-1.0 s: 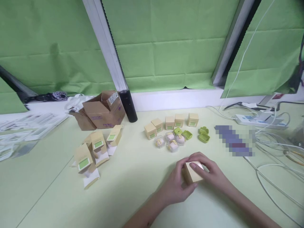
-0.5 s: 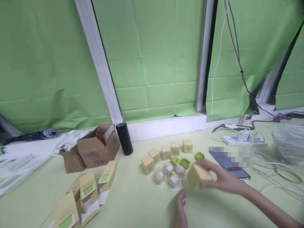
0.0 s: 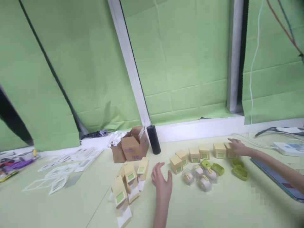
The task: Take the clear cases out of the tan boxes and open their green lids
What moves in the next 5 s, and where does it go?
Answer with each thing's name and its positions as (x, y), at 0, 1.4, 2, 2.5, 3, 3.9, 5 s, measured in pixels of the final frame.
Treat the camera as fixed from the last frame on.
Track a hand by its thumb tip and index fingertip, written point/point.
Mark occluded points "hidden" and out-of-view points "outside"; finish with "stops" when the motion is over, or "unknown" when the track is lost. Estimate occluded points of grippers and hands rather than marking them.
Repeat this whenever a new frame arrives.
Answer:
clear plastic case: (205, 184) (219, 207) (211, 195) (215, 198) (216, 197) hidden (214, 191)
pale pink rounded item: (205, 182) (222, 205) (230, 203) (238, 201) (239, 188) (242, 190) hidden
green lid: (240, 173) (240, 173) (243, 170) (210, 189) (206, 189) (219, 194) (229, 202)
small yellow loop: hidden (226, 199) hidden hidden (242, 196) (242, 186) hidden
left hand: (170, 172)/(168, 167) (222, 208)/(216, 186) (213, 203)/(205, 190) (208, 188)/(203, 179) (202, 184)/(209, 182) (212, 189)/(221, 191) (229, 200)/(233, 204)
right hand: (223, 144)/(223, 136) (221, 195)/(217, 203) (243, 175)/(244, 174) (229, 200)/(221, 190) (235, 179)/(235, 188) (239, 187)/(234, 186) (239, 204)/(231, 205)

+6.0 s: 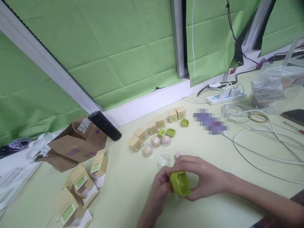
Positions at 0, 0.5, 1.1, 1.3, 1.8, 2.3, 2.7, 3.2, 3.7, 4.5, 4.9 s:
clear plastic case: (164, 161) (164, 161) (164, 161) (164, 161) (164, 161) (164, 161) (164, 161) (164, 161) (164, 161) (164, 161) (167, 171)
pale pink rounded item: (179, 156) (175, 161) (170, 167) (169, 168) (166, 177) (168, 182) (168, 183) (169, 185) (170, 179) (169, 167) hidden
green lid: (181, 184) (165, 170) (165, 170) (165, 171) (164, 167) (168, 173) (168, 174) (169, 176) (167, 171) (170, 159) (165, 167)
small yellow loop: hidden hidden hidden hidden hidden hidden hidden hidden hidden (169, 153) (164, 164)
left hand: (177, 183)/(173, 181) (157, 165)/(162, 160) (158, 166)/(164, 166) (159, 167)/(164, 168) (161, 168)/(166, 163) (180, 186)/(173, 167) (177, 185)/(174, 170) (180, 184)/(175, 171) (173, 178)/(170, 163) (175, 178)/(155, 156) (177, 175)/(164, 160)
right hand: (185, 193)/(168, 177) (180, 176)/(167, 152) (176, 172)/(169, 162) (177, 173)/(168, 164) (176, 177)/(164, 170) (179, 179)/(167, 170) (180, 181)/(168, 177) (177, 182)/(168, 178) (181, 174)/(168, 171) (171, 165)/(171, 157) (168, 172)/(162, 163)

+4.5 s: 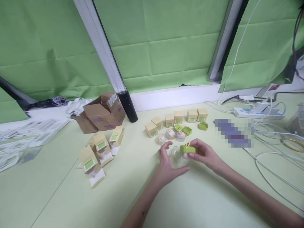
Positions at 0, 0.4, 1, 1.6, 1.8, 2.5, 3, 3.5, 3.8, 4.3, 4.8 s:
tan box with green label: (116, 136) (116, 136) (116, 136) (124, 133) (132, 137) (187, 168) (188, 168) (173, 154) (174, 154) (176, 158) (182, 158)
clear plastic case: (176, 155) (177, 160) (177, 162) (181, 161) (182, 161) hidden hidden hidden hidden hidden hidden
green lid: (188, 149) (179, 155) (178, 158) (181, 158) (182, 157) hidden hidden hidden hidden hidden hidden
small yellow loop: (188, 144) (179, 153) (178, 157) (180, 157) (181, 156) hidden hidden hidden hidden hidden hidden
left hand: (188, 168)/(171, 144) (185, 167)/(175, 151) (165, 161)/(158, 143) (131, 136)/(124, 131) (138, 137)/(130, 129) (190, 166)/(181, 152) (187, 162)/(178, 150) (169, 147)/(165, 149) (169, 147)/(167, 145) (171, 149)/(170, 146) (180, 157)/(174, 143)
right hand: (188, 155)/(188, 148) (181, 161)/(177, 151) (179, 166)/(175, 159) (183, 167)/(178, 159) (184, 168)/(178, 153) (194, 135)/(190, 140) (189, 147)/(190, 150) (185, 187)/(175, 164) (182, 173)/(173, 170) (186, 175)/(175, 175) (189, 157)/(189, 137)

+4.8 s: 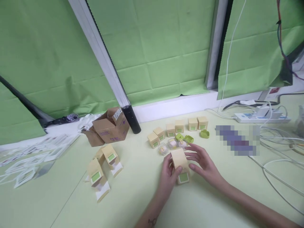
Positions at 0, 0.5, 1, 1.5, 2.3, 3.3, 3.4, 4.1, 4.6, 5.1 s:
tan box with green label: (181, 168) (186, 168) (186, 169) (171, 167) (143, 142) stops
tan box with green label: (110, 156) (110, 156) (110, 156) (110, 156) (117, 156) (138, 167) stops
clear plastic case: (182, 145) (182, 145) (182, 145) (182, 145) (183, 146) (191, 169) stops
pale pink rounded item: (182, 144) (182, 144) (182, 144) (182, 144) (183, 145) (191, 169) stops
green lid: (189, 139) (189, 139) (189, 139) (189, 139) (189, 139) (188, 139) (190, 140) (182, 157) (187, 161) (186, 161)
small yellow loop: (181, 143) (181, 143) (181, 143) (181, 143) hidden (200, 152) (203, 146) (186, 157) hidden hidden
left hand: (181, 167)/(175, 153) (188, 178)/(180, 159) (190, 179)/(182, 160) (169, 174)/(166, 162) (123, 155)/(122, 149) (192, 146)/(192, 136) (194, 146)/(196, 137) (185, 163)/(179, 150) (187, 165)/(189, 159) (187, 166)/(187, 159)
right hand: (189, 166)/(188, 146) (188, 159)/(185, 159) (185, 158)/(184, 161) (187, 156)/(185, 154) (186, 149)/(181, 143) (200, 148)/(198, 147) (204, 143)/(201, 142) (186, 158)/(185, 157) (189, 159)/(188, 161) (191, 158)/(189, 161)

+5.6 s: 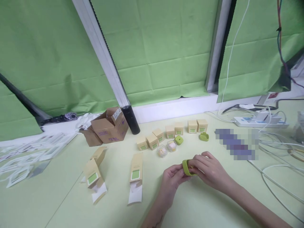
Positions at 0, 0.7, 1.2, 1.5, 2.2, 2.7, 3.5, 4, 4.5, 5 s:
clear plastic case: (191, 173) (191, 173) (191, 173) (192, 160) (194, 165) (198, 167) stops
pale pink rounded item: (191, 173) (191, 173) (191, 173) (192, 158) (198, 159) (191, 160) (182, 174) (181, 175) (183, 176) (184, 171)
green lid: (187, 168) (189, 180) (177, 162) (168, 156) (172, 159) (180, 163) (178, 169) (179, 168) (183, 171) (180, 169)
left hand: (186, 169)/(189, 167) (184, 182)/(180, 178) (173, 161)/(174, 156) (163, 156)/(166, 153) (168, 158)/(170, 157) (175, 160)/(179, 155) (190, 176)/(188, 168) (191, 176)/(184, 172) (191, 174)/(187, 171) (187, 173)/(186, 164)
right hand: (192, 166)/(190, 167) (188, 192)/(182, 173) (189, 185)/(183, 155) (194, 153)/(186, 157) (190, 158)/(195, 158) (191, 166)/(189, 156) (185, 181)/(180, 170) (192, 177)/(185, 174) (192, 180)/(189, 181) (189, 178)/(182, 167)

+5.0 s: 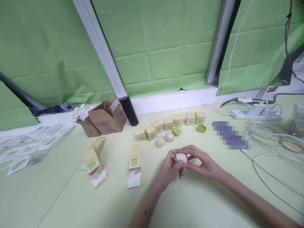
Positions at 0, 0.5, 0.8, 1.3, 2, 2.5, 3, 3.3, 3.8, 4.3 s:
tan box with green label: (135, 158) (135, 158) (135, 158) (136, 160) (167, 163) (183, 172) (167, 158) (169, 161) (167, 160) (165, 157)
clear plastic case: (192, 156) (192, 156) (192, 156) (195, 157) (191, 158) (182, 168) (172, 178) (171, 178) (168, 177) hidden
pale pink rounded item: (181, 158) (186, 153) hidden hidden hidden hidden hidden hidden hidden hidden
green lid: (177, 157) (185, 158) (197, 142) (194, 152) (192, 152) (182, 162) (172, 172) (172, 171) (172, 170) hidden
small yellow loop: hidden hidden (202, 139) (196, 149) (192, 149) hidden hidden hidden hidden hidden
left hand: (183, 160)/(182, 153) (187, 163)/(180, 145) (162, 150)/(159, 144) (141, 154)/(132, 147) (169, 155)/(163, 150) (183, 161)/(179, 155) (164, 149)/(164, 146) (167, 151)/(166, 146) (166, 150)/(168, 147) (162, 149)/(167, 147)
right hand: (185, 165)/(178, 155) (190, 159)/(187, 147) (197, 149)/(194, 138) (197, 161)/(188, 149) (190, 160)/(187, 148) (183, 156)/(182, 155) (185, 197)/(175, 170) (180, 179)/(170, 177) (180, 179)/(171, 175) (180, 180)/(173, 177)

